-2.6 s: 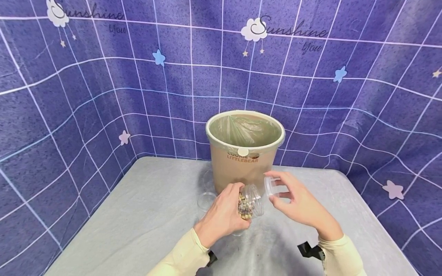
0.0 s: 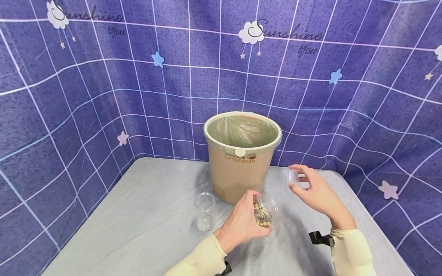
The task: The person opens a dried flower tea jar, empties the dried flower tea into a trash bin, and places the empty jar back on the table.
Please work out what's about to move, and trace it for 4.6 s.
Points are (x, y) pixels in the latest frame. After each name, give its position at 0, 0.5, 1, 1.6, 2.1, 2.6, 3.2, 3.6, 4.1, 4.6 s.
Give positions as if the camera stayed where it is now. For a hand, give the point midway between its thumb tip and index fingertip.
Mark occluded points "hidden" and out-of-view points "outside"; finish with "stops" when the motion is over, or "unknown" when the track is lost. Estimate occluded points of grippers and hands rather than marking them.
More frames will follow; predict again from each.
short clear plastic tea jar: (265, 211) (263, 206) (262, 204) (259, 203) (257, 202) (259, 203) (258, 204) (256, 202) (251, 196) (244, 186)
wide translucent plastic jar lid: (294, 179) (294, 188) (292, 206) (288, 226) (289, 228) (290, 228) stops
left hand: (260, 213) (259, 209) (257, 206) (253, 205) (252, 204) (252, 204) (252, 205) (250, 202) (247, 197) (240, 187)
right hand: (285, 177) (284, 184) (281, 203) (279, 222) (278, 226) (277, 225) (278, 218) (279, 205) (279, 186) (280, 164)

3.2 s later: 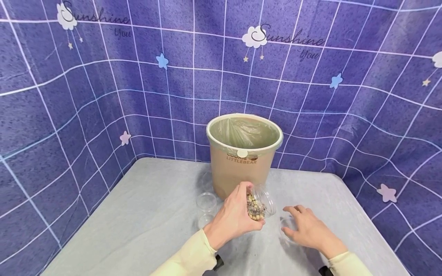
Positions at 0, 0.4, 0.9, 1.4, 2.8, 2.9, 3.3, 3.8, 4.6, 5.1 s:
short clear plastic tea jar: (260, 204) (258, 202) (253, 196) (247, 186) (214, 152) (214, 151) (213, 148) (212, 136) (214, 117) (218, 110)
left hand: (254, 205) (251, 202) (249, 197) (242, 187) (209, 153) (209, 153) (208, 151) (207, 138) (208, 118) (212, 113)
right hand: (278, 219) (280, 205) (280, 187) (281, 165) (264, 150) stops

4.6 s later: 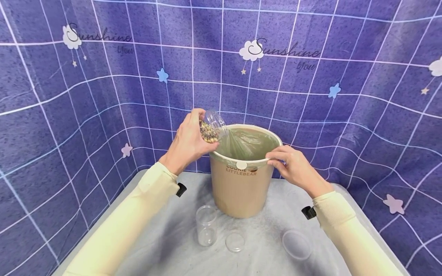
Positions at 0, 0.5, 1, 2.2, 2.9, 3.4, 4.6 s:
short clear plastic tea jar: (212, 127) (216, 121) (217, 123) (221, 129) (224, 131) (226, 131) (229, 133)
left hand: (206, 129) (211, 123) (212, 125) (214, 130) (216, 128) (218, 129) (221, 132)

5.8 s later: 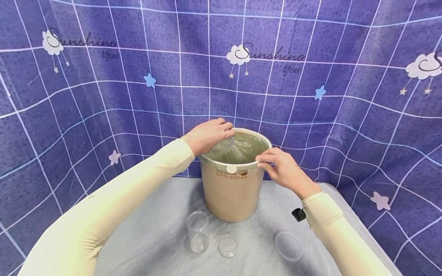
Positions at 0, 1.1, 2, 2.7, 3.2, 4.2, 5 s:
short clear plastic tea jar: (224, 139) (223, 137) (217, 123) (217, 123) (215, 127) (205, 139) (208, 150)
left hand: (217, 137) (217, 132) (210, 122) (211, 125) (212, 130) (204, 141) (208, 154)
right hand: (253, 163) (252, 163) (253, 163) (253, 163) (252, 163) (253, 161) (268, 163)

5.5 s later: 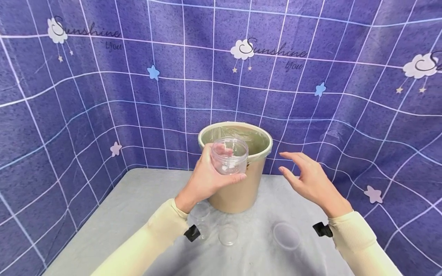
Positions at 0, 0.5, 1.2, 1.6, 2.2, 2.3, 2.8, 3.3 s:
short clear plastic tea jar: (230, 157) (244, 179) (259, 211) (261, 220) (263, 224) stops
left hand: (229, 162) (244, 185) (257, 213) (258, 221) (258, 226) stops
right hand: (277, 162) (279, 172) (283, 179) (285, 183) (287, 187) (287, 188) stops

